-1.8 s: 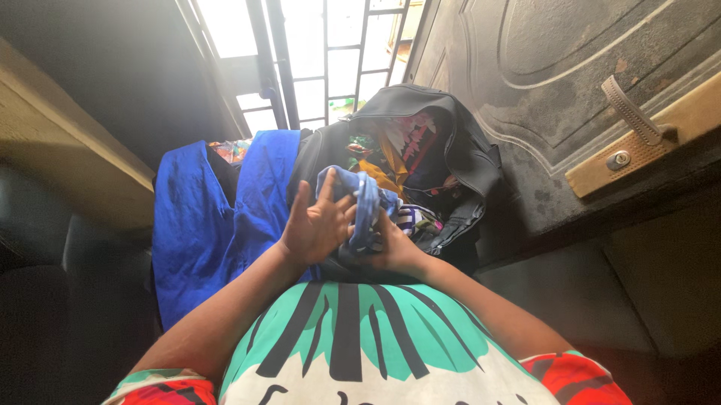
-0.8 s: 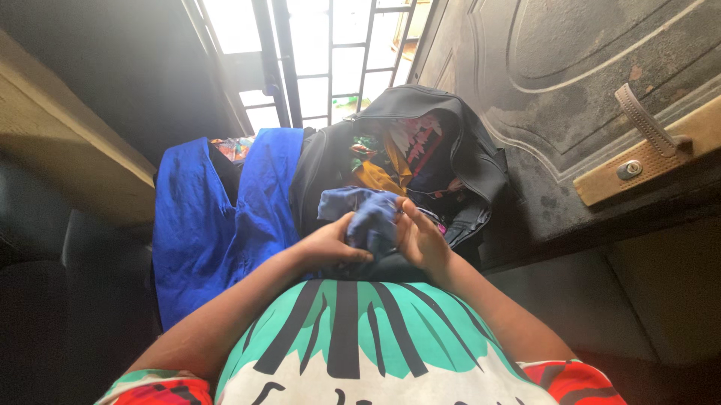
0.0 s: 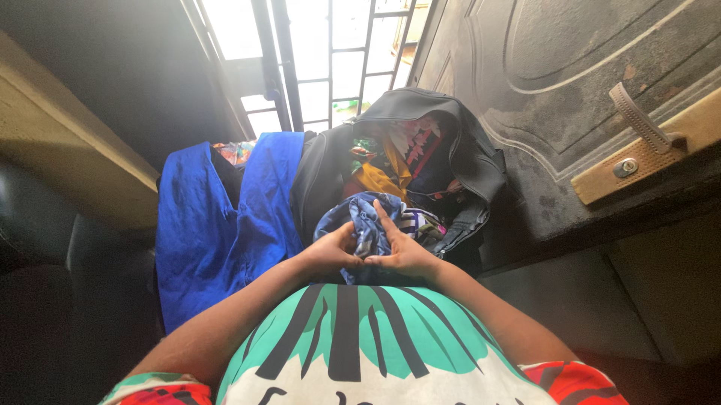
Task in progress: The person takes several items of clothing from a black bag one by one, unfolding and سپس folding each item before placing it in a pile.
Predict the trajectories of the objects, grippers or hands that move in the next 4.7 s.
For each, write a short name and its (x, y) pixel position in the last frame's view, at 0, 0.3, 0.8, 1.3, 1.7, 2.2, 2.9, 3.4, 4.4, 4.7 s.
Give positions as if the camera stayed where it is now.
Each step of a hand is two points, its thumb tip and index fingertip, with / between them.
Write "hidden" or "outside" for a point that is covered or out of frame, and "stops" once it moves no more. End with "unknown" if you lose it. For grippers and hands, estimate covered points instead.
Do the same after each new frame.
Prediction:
blue logo-print trousers: (363, 223) (363, 222) (378, 167) (390, 143) (384, 159) (372, 243) (376, 156) (365, 229) (369, 71) (372, 146)
left hand: (359, 263)/(372, 229) (314, 210)/(323, 202) (264, 150)/(268, 135) (253, 121)/(254, 112) (248, 119)/(255, 116) (256, 244)/(269, 241) (282, 193)/(285, 183) (281, 276)/(290, 271) (235, 66)/(249, 54) (279, 196)/(283, 188)
right hand: (370, 262)/(377, 203) (417, 225)/(411, 203) (504, 151)/(484, 148) (498, 155)/(504, 145) (503, 158)/(508, 147) (482, 243)/(480, 241) (474, 213)/(474, 205) (475, 268)/(460, 263) (536, 90)/(528, 79) (481, 181)/(477, 169)

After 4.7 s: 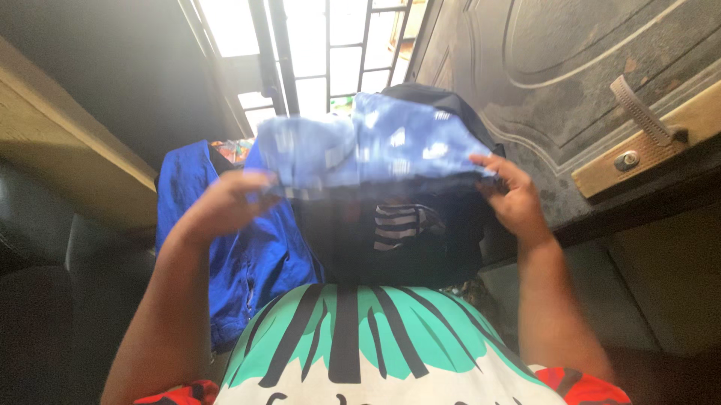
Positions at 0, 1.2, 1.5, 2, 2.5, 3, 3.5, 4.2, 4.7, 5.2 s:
blue logo-print trousers: (370, 149) (350, 191) (347, 188) (330, 217) (214, 288) (209, 180) (120, 45) (209, 186) (218, 210) (228, 218)
left hand: (277, 201)/(281, 193) (269, 263)/(276, 258) (272, 250)/(280, 240) (229, 306)/(238, 307) outside (7, 156)/(41, 149) outside (152, 249)/(160, 238) (177, 303)/(186, 295) (190, 337)/(189, 324)
right hand: (479, 182)/(475, 170) (447, 241)/(442, 230) (438, 230)/(436, 216) (446, 266)/(438, 260) (426, 287)/(412, 277) (296, 102)/(291, 108) outside (302, 218)/(303, 214) (316, 259)/(304, 248) (316, 281)/(320, 275)

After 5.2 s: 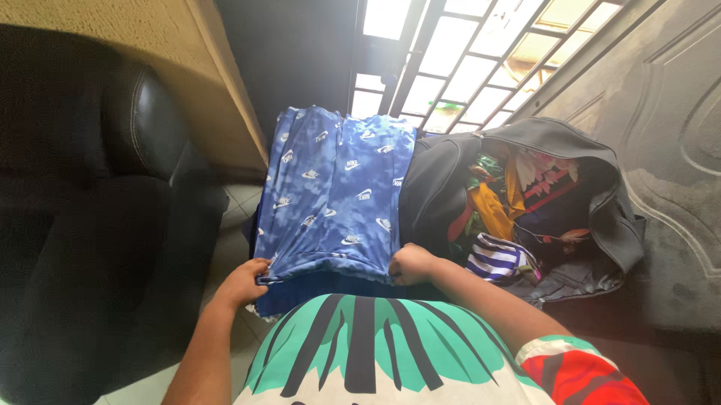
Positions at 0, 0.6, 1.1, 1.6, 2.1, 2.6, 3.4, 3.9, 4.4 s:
mustard yellow garment: (496, 206) (496, 206) (496, 206) (496, 206) (496, 206) (496, 206) (496, 206) (511, 203) (589, 221)
left hand: (263, 290)/(264, 278) (298, 286)/(299, 262) (315, 271)/(328, 258) (326, 271)/(328, 259) (428, 238)/(431, 230) (429, 278)/(433, 258) (409, 280)/(419, 264) (406, 281)/(418, 265) (412, 277)/(423, 232)
right hand: (395, 283)/(399, 278) (405, 293)/(394, 286) (410, 299)/(400, 290) (443, 289)/(434, 281) (480, 298)/(475, 284) (477, 311)/(471, 290) (473, 288)/(471, 281) (466, 227)/(468, 219) (462, 201)/(465, 191)

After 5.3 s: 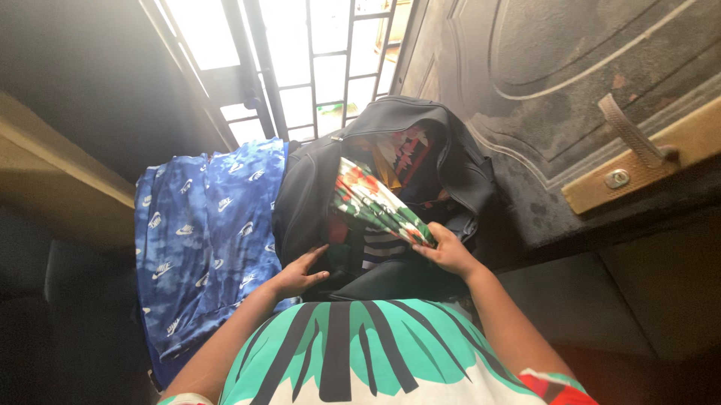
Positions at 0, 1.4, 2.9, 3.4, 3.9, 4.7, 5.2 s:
green and orange floral trousers: (374, 202) (379, 234) (393, 143) (368, 217) (386, 126) (362, 226) (361, 228)
left hand: (326, 274)/(326, 246) (363, 294)/(338, 288) (276, 143)/(284, 127) (279, 175)/(282, 173) (287, 163)/(289, 133) (323, 292)/(321, 268) (320, 270)/(353, 246)
right hand: (415, 249)/(418, 240) (433, 253)/(431, 234) (477, 162)/(477, 154) (458, 168)/(449, 172) (461, 160)/(460, 152) (437, 274)/(415, 259) (419, 270)/(411, 261)

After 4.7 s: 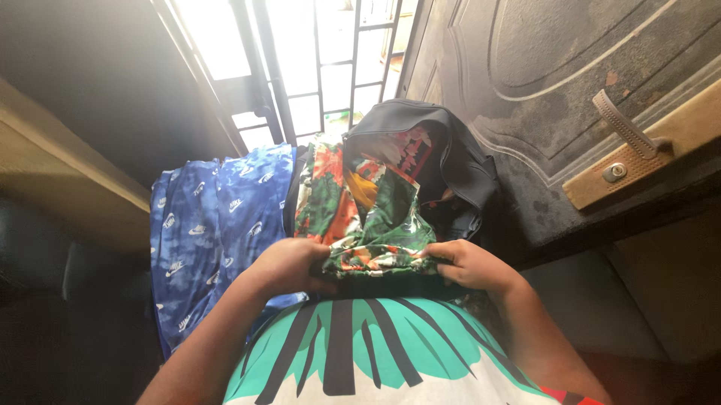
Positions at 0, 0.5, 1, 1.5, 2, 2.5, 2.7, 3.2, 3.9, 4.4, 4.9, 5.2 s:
green and orange floral trousers: (363, 219) (361, 220) (360, 221) (359, 212) (359, 207) (360, 224) (364, 230) (357, 223) (322, 224) (236, 296) (226, 236) (132, 93)
left hand: (328, 287)/(325, 265) (325, 266)/(357, 242) (330, 269)/(318, 264) (326, 253)/(309, 254) (329, 253)/(327, 232) (312, 289)/(322, 271) (309, 307)/(321, 290) (310, 286)/(310, 278) (251, 300)/(255, 277) outside/(147, 391) (122, 220)/(129, 201) outside
right hand: (440, 271)/(418, 256) (422, 266)/(414, 257) (438, 292)/(425, 284) (431, 239)/(442, 244) (421, 243)/(428, 240) (426, 290)/(430, 273) (447, 306)/(446, 285) (448, 283)/(429, 269) (396, 275)/(385, 263) (341, 305)/(320, 291) (277, 168)/(274, 161) (187, 4)/(183, 1)

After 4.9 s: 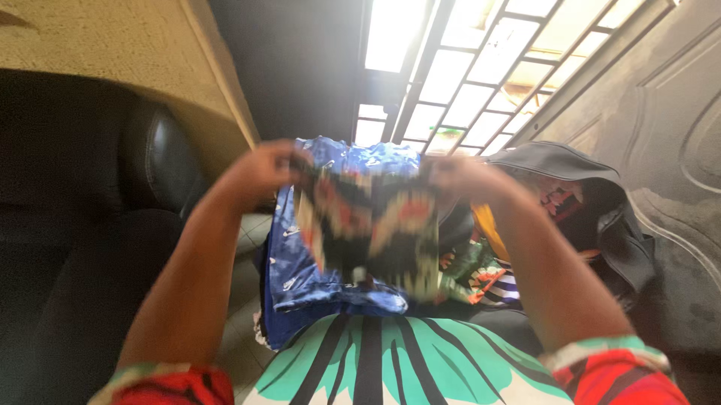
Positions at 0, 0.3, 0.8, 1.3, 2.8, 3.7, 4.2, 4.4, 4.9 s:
green and orange floral trousers: (370, 225) (377, 79) (355, 108) (342, 160) (346, 192) (352, 230) (346, 228) (348, 230) (351, 228)
left hand: (301, 180)/(309, 164) (284, 30)/(279, 10) (275, 82)/(275, 64) (268, 120)/(271, 103) (307, 240)/(308, 228) (306, 302)/(311, 291) (303, 306)/(307, 292) (319, 284)/(316, 272) (329, 295)/(316, 271)
right hand: (433, 179)/(427, 170) (466, 17)/(460, 13) (440, 85)/(444, 79) (435, 120)/(434, 114) (398, 234)/(400, 227) (406, 301)/(401, 295) (402, 310)/(383, 296) (394, 295)/(378, 277) (402, 314)/(389, 292)

